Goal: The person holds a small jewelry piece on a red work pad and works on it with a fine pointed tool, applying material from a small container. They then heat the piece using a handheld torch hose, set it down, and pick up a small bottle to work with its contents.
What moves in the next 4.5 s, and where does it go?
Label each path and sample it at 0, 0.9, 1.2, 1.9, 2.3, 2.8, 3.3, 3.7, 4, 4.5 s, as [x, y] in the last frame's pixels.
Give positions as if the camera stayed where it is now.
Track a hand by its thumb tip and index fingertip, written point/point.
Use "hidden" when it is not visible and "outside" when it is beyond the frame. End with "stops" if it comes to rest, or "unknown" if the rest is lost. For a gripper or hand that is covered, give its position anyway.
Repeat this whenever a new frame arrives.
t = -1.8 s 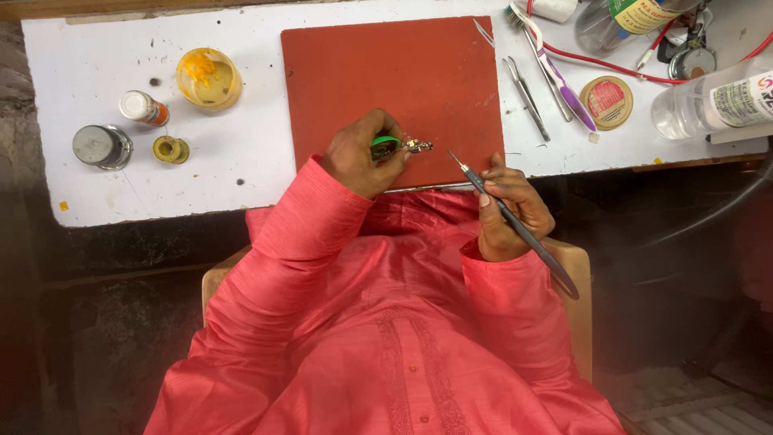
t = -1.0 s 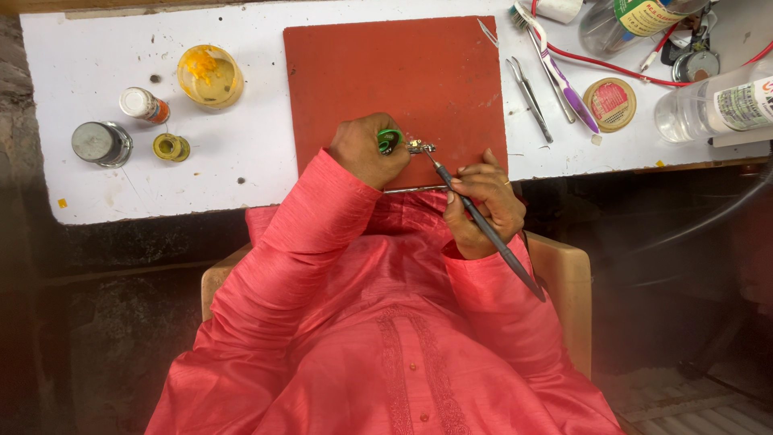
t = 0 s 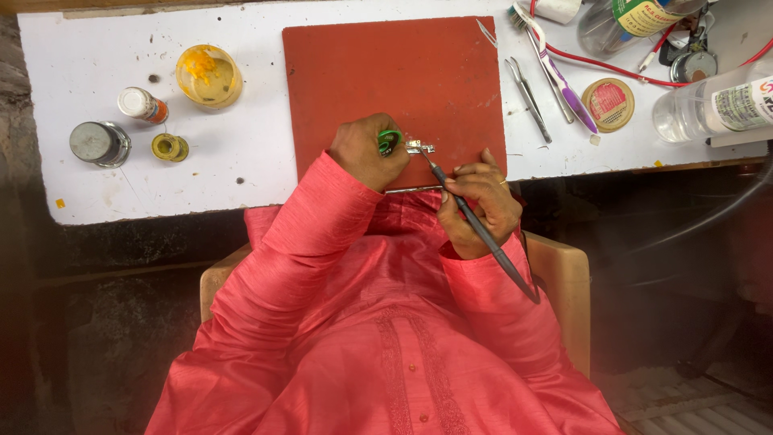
green desoldering wick spool: [388, 141] [388, 143] [386, 143] [378, 138] stops
left hand: [406, 145]/[394, 143] [402, 146]/[396, 142] [400, 148]/[396, 144] [392, 149]/[397, 140] [396, 139]/[391, 133] [398, 142]/[395, 135] [395, 142]/[395, 135] stops

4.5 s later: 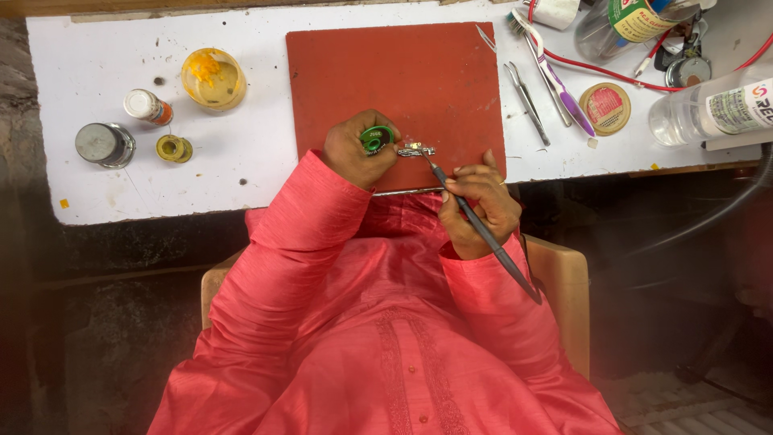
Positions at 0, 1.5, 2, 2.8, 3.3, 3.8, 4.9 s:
dark gray soldering iron: [479, 227] [486, 227] [490, 227] [487, 227] [499, 225] [498, 225] [488, 227]
right hand: [447, 191]/[451, 188] [452, 190]/[454, 187] [455, 189]/[459, 186] [452, 191]/[454, 186] [463, 188]/[467, 184] [462, 187]/[467, 185] [453, 192]/[456, 187]

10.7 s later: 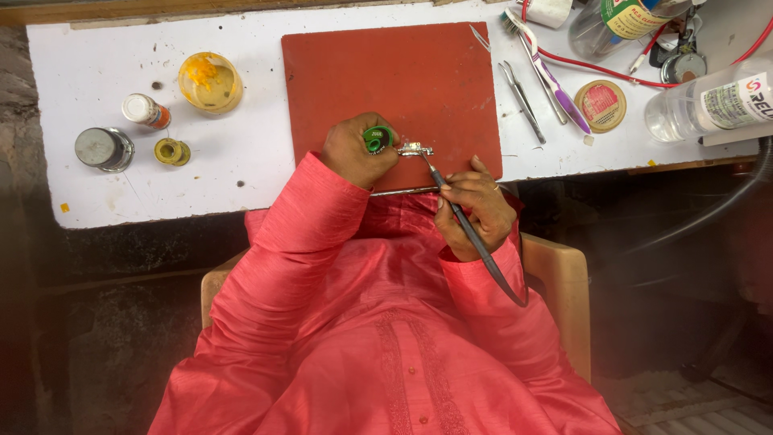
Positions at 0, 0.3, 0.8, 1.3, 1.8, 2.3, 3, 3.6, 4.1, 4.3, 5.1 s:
dark gray soldering iron: [469, 231] [469, 231] [469, 230] [471, 231] [475, 231] [476, 232] [476, 232] [476, 233] [476, 232] [477, 232] [494, 220]
right hand: [444, 196]/[447, 191] [443, 195]/[446, 190] [443, 195]/[446, 190] [444, 196]/[448, 191] [445, 196]/[448, 189] [444, 197]/[447, 190] [444, 197]/[447, 190] [444, 197]/[448, 190] [444, 197]/[447, 191] [444, 199]/[449, 193] [466, 189]/[473, 183]

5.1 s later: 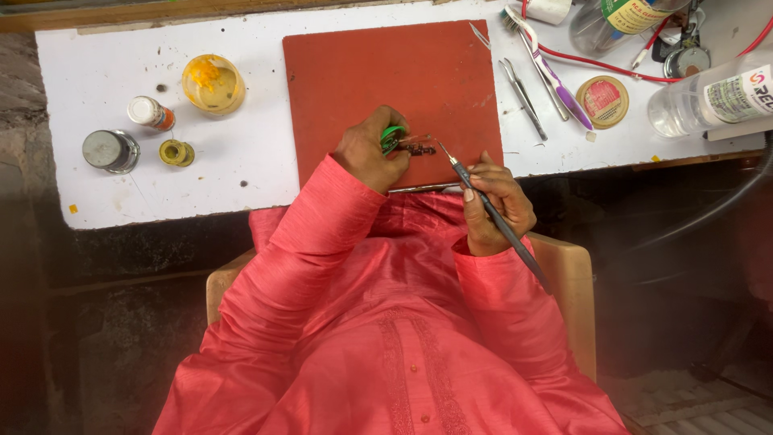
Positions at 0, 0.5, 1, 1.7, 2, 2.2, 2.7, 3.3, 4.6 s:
dark gray soldering iron: [496, 217] [495, 219] [481, 224] [472, 225] [480, 223] [496, 217] [495, 217] [498, 218] [485, 219]
right hand: [468, 186]/[475, 181] [464, 187]/[471, 182] [448, 191]/[452, 186] [444, 188]/[446, 182] [449, 188]/[453, 183] [463, 181]/[470, 178] [460, 184]/[468, 179] [462, 183]/[472, 178] [450, 184]/[455, 177]

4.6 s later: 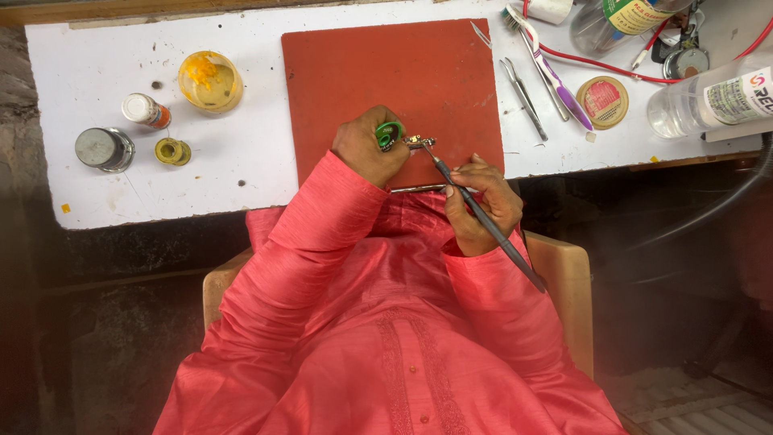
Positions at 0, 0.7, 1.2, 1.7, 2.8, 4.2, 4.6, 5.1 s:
dark gray soldering iron: [484, 219] [473, 224] stops
green desoldering wick spool: [388, 134] [388, 135] [388, 137] [388, 137] [397, 158] [394, 163] [390, 156] [388, 130]
left hand: [406, 143]/[397, 134] [406, 142]/[396, 137] [401, 142]/[398, 136] [402, 142]/[397, 137] [405, 162]/[412, 156] [405, 164]/[401, 155] [402, 156]/[398, 148] [405, 130]/[404, 121]
right hand: [449, 184]/[454, 176] [443, 186]/[447, 178] [442, 186]/[445, 180] [438, 188]/[441, 173] stops

